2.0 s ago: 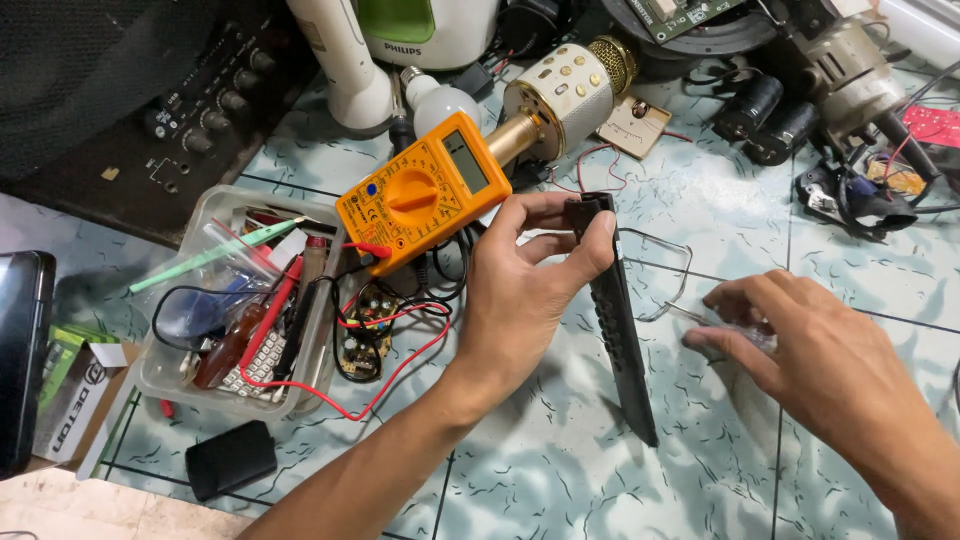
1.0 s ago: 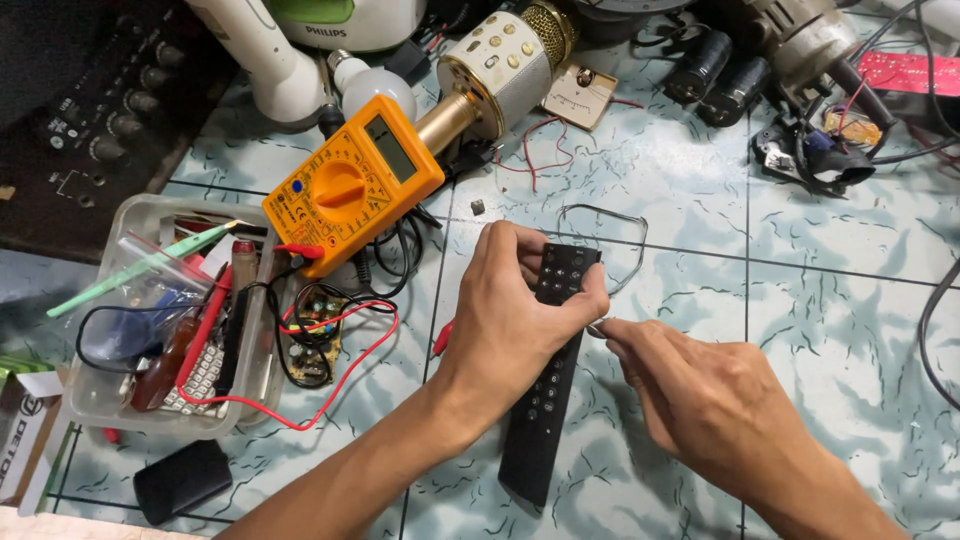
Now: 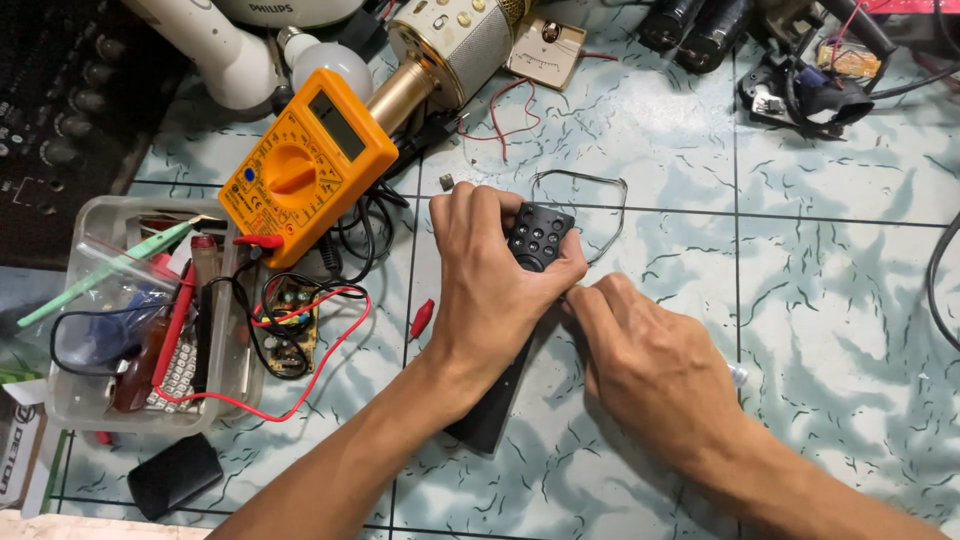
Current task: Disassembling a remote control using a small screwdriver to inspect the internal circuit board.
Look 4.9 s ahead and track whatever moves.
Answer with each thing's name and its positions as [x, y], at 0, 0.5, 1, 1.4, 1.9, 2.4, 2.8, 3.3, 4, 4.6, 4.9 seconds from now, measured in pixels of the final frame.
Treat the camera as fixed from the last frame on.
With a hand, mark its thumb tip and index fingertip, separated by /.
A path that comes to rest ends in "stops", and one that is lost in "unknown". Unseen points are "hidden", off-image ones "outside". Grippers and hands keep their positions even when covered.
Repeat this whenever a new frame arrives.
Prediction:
black remote control body with green circuit board: [518, 337] [515, 339] [516, 336] [515, 338] [514, 336] [514, 340] [514, 334] [511, 337] [505, 323] [538, 311] [547, 313]
small clear-handled screwdriver: [660, 336] [658, 346] [644, 364] [641, 370] [643, 362] [639, 372] [639, 375] [634, 400] [618, 424] [619, 337] [624, 335]
left hand: [567, 238]/[517, 217] [565, 236]/[513, 218] [562, 234]/[513, 217] [563, 237]/[512, 217] [562, 237]/[510, 216] [563, 240]/[512, 219] [560, 230]/[504, 211] [557, 230]/[502, 214] [550, 219]/[496, 204] [533, 193]/[550, 178] [511, 181]/[580, 198]
right hand: [602, 325]/[587, 309] [598, 315]/[587, 337] [578, 336]/[557, 325] [573, 338]/[551, 321] [571, 338]/[558, 331] [536, 343]/[556, 345] [541, 353]/[562, 353] [556, 358]/[542, 339] [506, 412]/[520, 383] [559, 339]/[535, 320] [558, 333]/[574, 360]

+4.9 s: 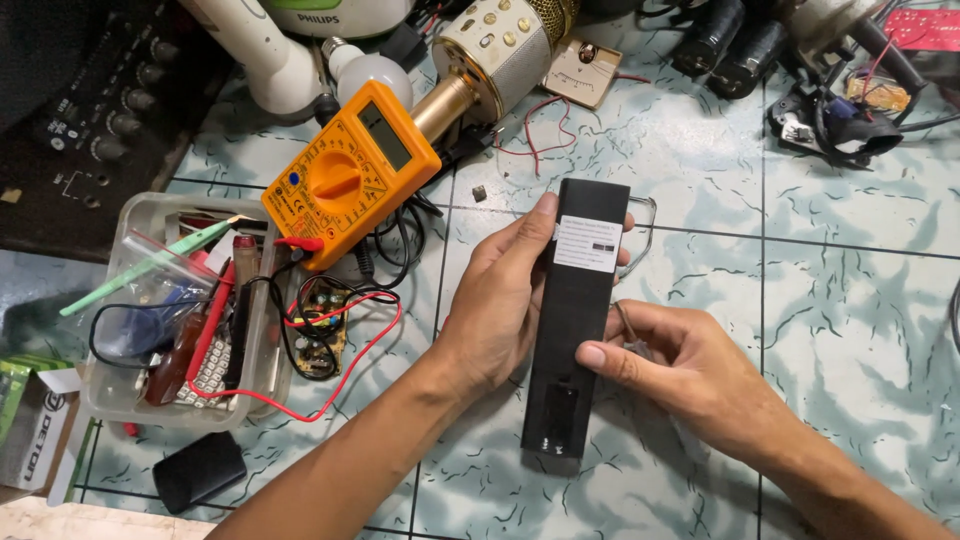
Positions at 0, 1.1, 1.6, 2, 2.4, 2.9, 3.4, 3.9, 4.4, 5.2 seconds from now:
black remote control body with green circuit board: [574, 326] [557, 314] [557, 317] [551, 316] [546, 317] [537, 305] [524, 294] stops
small clear-handled screwdriver: [648, 351] [694, 328] [698, 333] [694, 342] [687, 346] [669, 367] [660, 380] [662, 385] [657, 410] [655, 427]
left hand: [548, 196]/[613, 215] [609, 242]/[594, 231] [608, 246]/[595, 245] [601, 246]/[557, 184] [597, 246]/[543, 182] [582, 230]/[533, 167] [564, 216]/[523, 162] [566, 216]/[534, 173] [558, 210]/[523, 170] [556, 212]/[524, 179]
right hand: [583, 345]/[597, 373] [625, 312]/[615, 296] [631, 311]/[615, 294] [631, 328]/[594, 305] [636, 341]/[589, 310] [585, 357]/[572, 334] [567, 372]/[564, 355] [559, 378]/[566, 364] [553, 399]/[561, 383] [557, 412]/[558, 387]

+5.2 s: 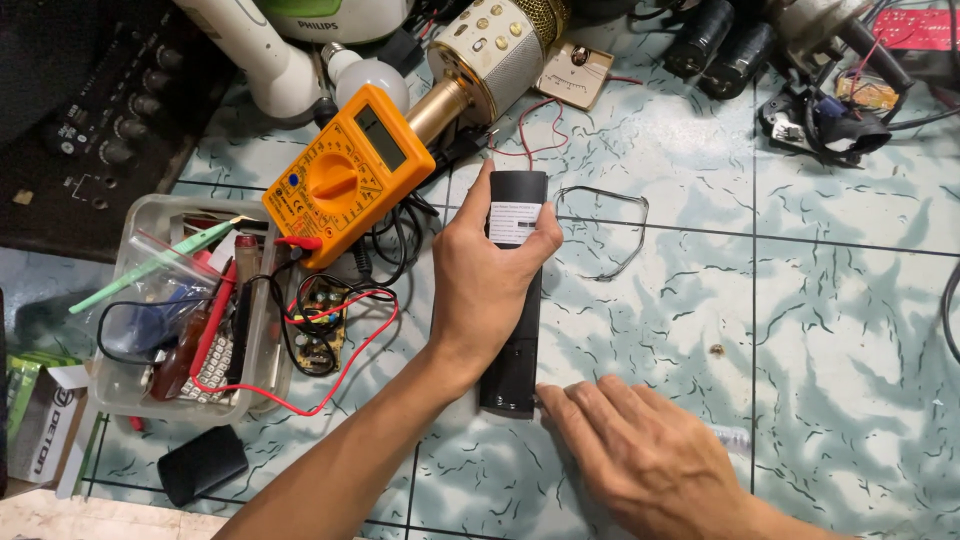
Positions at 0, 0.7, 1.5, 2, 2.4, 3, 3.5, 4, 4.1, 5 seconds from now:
black remote control body with green circuit board: [516, 294] [510, 289] [516, 283] [547, 297] [572, 306] [591, 284] [589, 284] [591, 274] [599, 270] [574, 236]
small clear-handled screwdriver: [645, 420] [644, 404] [774, 240] [794, 246] [816, 252] stops
left hand: [551, 213]/[520, 180] [548, 206]/[523, 180] [539, 188]/[533, 192] [546, 207]/[539, 161] [562, 222]/[578, 181] [560, 204]/[584, 195] [566, 208]/[568, 194] [568, 210]/[575, 184] [584, 224]/[586, 184] [582, 227]/[566, 192]
right hand: [553, 409]/[554, 384] [556, 398]/[547, 379] [714, 256]/[714, 232] [694, 244]/[710, 209] [582, 366]/[564, 332] [607, 329]/[610, 311] [608, 332]/[610, 309] [613, 325]/[610, 295] [615, 322]/[613, 294] [769, 219]/[798, 201]

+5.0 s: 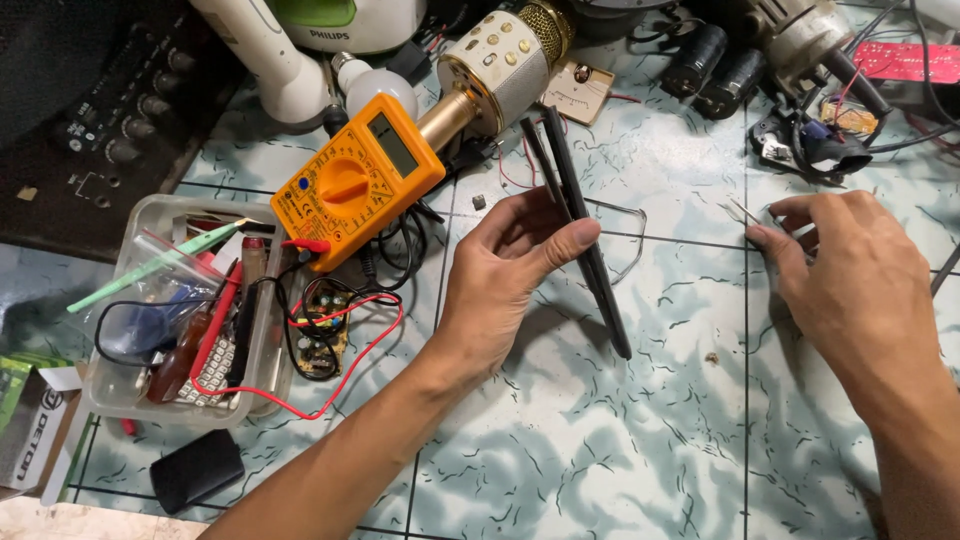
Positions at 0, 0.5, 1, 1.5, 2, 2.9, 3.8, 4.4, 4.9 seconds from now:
black remote control body with green circuit board: [578, 243] [560, 228] [539, 214] [559, 224] [568, 239] [617, 264] [630, 288] [592, 246] [591, 244]
small clear-handled screwdriver: [802, 258] [749, 293] [689, 330] [680, 338] [662, 347] [701, 325] [699, 328] [699, 317] [700, 343]
left hand: [587, 234]/[569, 201] [568, 214]/[550, 191] [535, 187]/[526, 182] [574, 216]/[539, 202] [597, 235]/[541, 220] [602, 248]/[609, 216] [623, 257]/[623, 261] [576, 216]/[584, 205] [580, 213]/[585, 195]
right hand: [758, 233]/[785, 216] [708, 265]/[703, 252] [656, 318]/[634, 297] [625, 323]/[605, 298] [615, 337]/[608, 306] [651, 318]/[628, 293] [637, 326]/[625, 315] [689, 313]/[664, 293] [691, 345]/[629, 301]

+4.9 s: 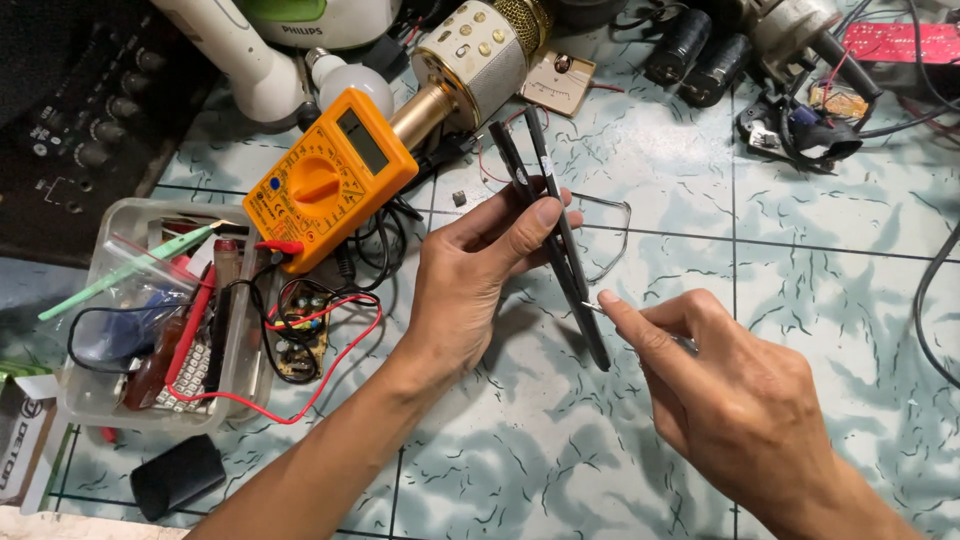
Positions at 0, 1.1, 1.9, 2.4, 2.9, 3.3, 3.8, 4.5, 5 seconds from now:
black remote control body with green circuit board: [569, 240] [555, 247] [554, 248] [551, 250] [551, 251] [551, 262] [545, 256] [546, 257] [537, 266]
small clear-handled screwdriver: [678, 341] [660, 356] [661, 354] [657, 353] [653, 355] [619, 373] [614, 383] [607, 390] [665, 322]
left hand: [554, 208]/[564, 189] [555, 223]/[521, 208] [555, 223]/[517, 209] [557, 224]/[515, 209] [560, 228]/[513, 210] [570, 230]/[513, 220] [560, 218]/[505, 213] [565, 221]/[511, 211] [554, 213]/[505, 215]
right hand: [676, 341]/[611, 297] [669, 361]/[594, 310] [665, 366]/[594, 310] [659, 358]/[593, 311] [660, 362]/[591, 314] [627, 380]/[565, 335] [610, 401]/[559, 349] [571, 393]/[545, 358] [560, 408]/[541, 369]

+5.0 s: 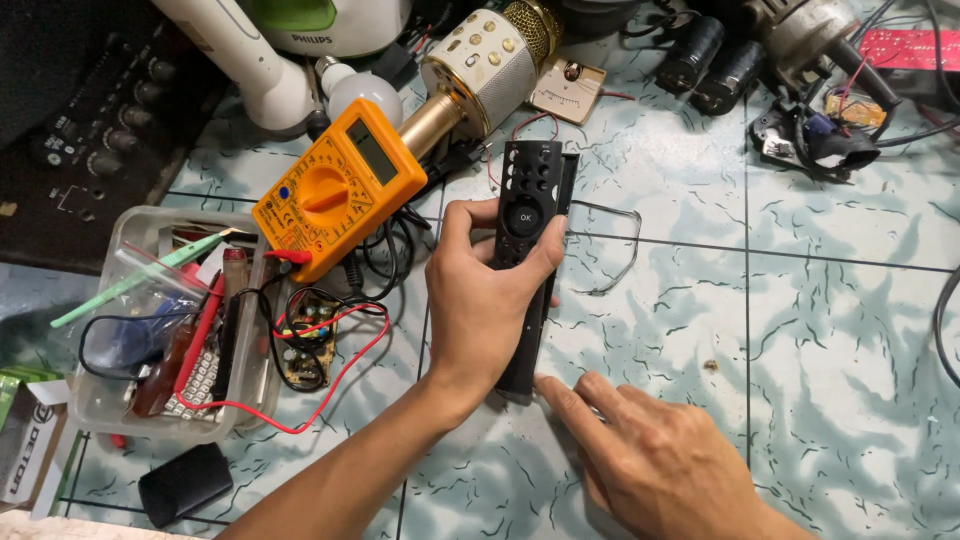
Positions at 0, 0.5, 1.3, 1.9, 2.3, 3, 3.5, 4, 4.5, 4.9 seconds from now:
black remote control body with green circuit board: [546, 278] [540, 273] [577, 295] [586, 295] [586, 294] [574, 299] [580, 298] [581, 291] [632, 249] [623, 264]
black remote front cover with button holes: hidden [510, 262] [542, 291] [548, 288] [545, 286] [526, 290] [542, 294] [534, 288] [516, 267] [522, 268]
small clear-handled screwdriver: [678, 334] [733, 271] [755, 291] stops
left hand: [564, 224]/[514, 225] [542, 209]/[509, 216] [570, 240]/[538, 238] [578, 244]/[545, 237] [575, 239]/[544, 232] [537, 226]/[550, 230] [597, 275]/[562, 225] [561, 259]/[569, 243] [523, 220]/[540, 208] [529, 215]/[547, 213]
right hand: [568, 421]/[549, 381] [685, 271]/[701, 263] [578, 370]/[562, 336] [581, 374]/[566, 326] [583, 375]/[571, 324] [587, 368]/[571, 318] [582, 372]/[585, 317] [590, 365]/[589, 307] [644, 321]/[635, 271] [659, 321]/[648, 274]

